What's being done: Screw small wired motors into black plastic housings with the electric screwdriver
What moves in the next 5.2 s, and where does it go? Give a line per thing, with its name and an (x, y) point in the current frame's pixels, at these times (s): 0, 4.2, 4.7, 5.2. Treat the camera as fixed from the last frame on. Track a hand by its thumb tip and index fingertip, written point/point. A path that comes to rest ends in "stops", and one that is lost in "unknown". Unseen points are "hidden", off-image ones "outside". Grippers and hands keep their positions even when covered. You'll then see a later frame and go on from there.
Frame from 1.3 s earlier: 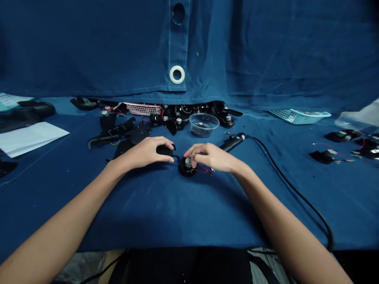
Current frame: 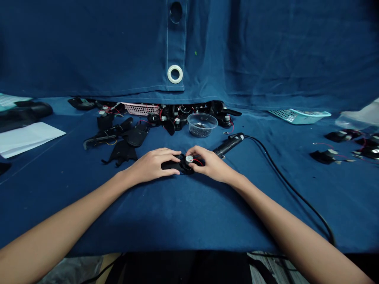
right hand: (192, 164)/(188, 158) (202, 161)/(197, 154) (189, 161)/(188, 157) (189, 161)/(188, 157)

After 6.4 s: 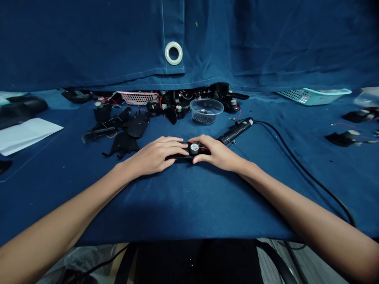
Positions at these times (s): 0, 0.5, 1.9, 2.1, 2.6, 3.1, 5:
small silver wired motor: (194, 148) (194, 147) (195, 148) (195, 148) (195, 148) (193, 148) (181, 149)
oblong black plastic housing: (181, 156) (181, 156) (181, 156) (181, 157) (181, 157) (180, 157) (193, 168)
black corded electric screwdriver: (236, 131) (236, 131) (236, 131) (236, 131) (236, 131) (236, 131) (247, 122)
left hand: (175, 159)/(189, 155) (172, 158)/(189, 155) (175, 156)/(188, 153) (172, 156)/(187, 152) (171, 158)/(189, 152) (171, 158)/(187, 153) (191, 153)/(181, 148)
right hand: (192, 161)/(188, 143) (194, 153)/(192, 149) (193, 152)/(191, 148) (194, 153)/(192, 149) (194, 152)/(191, 147) (191, 162)/(185, 142) (243, 118)/(271, 111)

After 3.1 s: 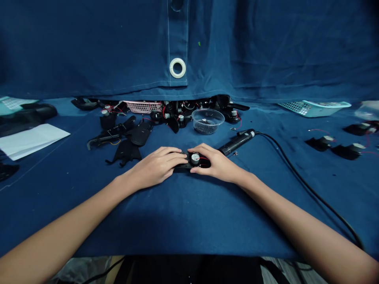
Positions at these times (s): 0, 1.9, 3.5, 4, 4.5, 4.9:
small silver wired motor: (195, 159) (183, 159) (185, 167) stops
oblong black plastic housing: (181, 166) (194, 178) (202, 171) stops
black corded electric screwdriver: (237, 142) (248, 134) hidden (230, 143) stops
left hand: (173, 168)/(188, 162) (192, 163)/(183, 158) (188, 170)/(187, 165) stops
right hand: (192, 173)/(187, 152) (244, 130)/(271, 124) unknown

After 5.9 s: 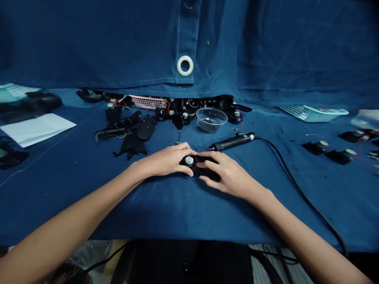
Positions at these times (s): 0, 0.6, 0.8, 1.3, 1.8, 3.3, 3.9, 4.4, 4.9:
left hand: (195, 175)/(200, 156) (192, 162)/(191, 158) (192, 162)/(191, 158) (191, 161)/(192, 157) (192, 161)/(192, 158) (194, 169)/(198, 154) (193, 164)/(196, 157) (191, 163)/(192, 158) (196, 171)/(198, 155)

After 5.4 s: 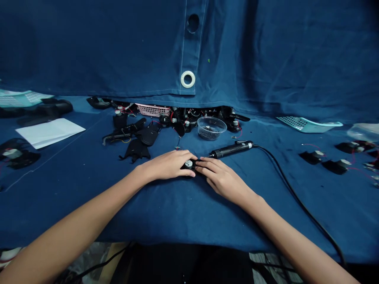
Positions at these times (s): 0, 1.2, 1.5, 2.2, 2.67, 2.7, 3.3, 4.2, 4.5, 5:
left hand: (197, 175)/(199, 160) (192, 169)/(194, 160) (194, 176)/(198, 161) (194, 176)/(198, 161) (194, 177)/(198, 161) (194, 176)/(198, 161) (191, 167)/(192, 164) (193, 176)/(199, 161) stops
right hand: (207, 176)/(195, 169) (208, 176)/(195, 169) (207, 176)/(195, 169) (205, 177)/(193, 170) (206, 177)/(193, 170) (206, 177)/(193, 170) (206, 176)/(193, 169) (204, 179)/(193, 169) (208, 173)/(203, 160) (207, 174)/(201, 165)

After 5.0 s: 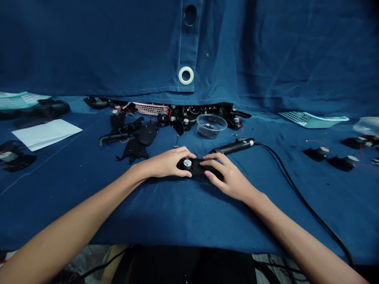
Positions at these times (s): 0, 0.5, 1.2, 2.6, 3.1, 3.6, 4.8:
black corded electric screwdriver: (233, 147) (233, 147) (233, 147) (232, 148) (235, 144) (254, 142) (240, 142)
left hand: (191, 176)/(198, 160) (191, 176)/(198, 160) (191, 176)/(198, 160) (188, 178)/(196, 159) (188, 178)/(194, 160) (190, 180)/(199, 158) (206, 132)/(205, 131)
right hand: (207, 173)/(201, 165) (213, 168)/(203, 167) (209, 171)/(201, 166) (236, 146)/(246, 143) (229, 139)/(244, 139) (252, 135)/(252, 139) (236, 135)/(234, 141)

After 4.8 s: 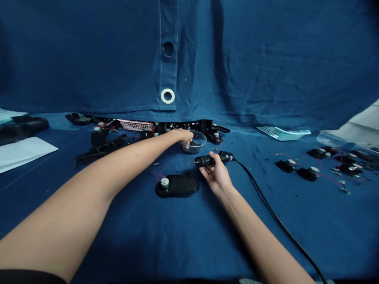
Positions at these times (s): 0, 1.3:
left hand: (187, 148)/(186, 147) (167, 149)/(167, 150)

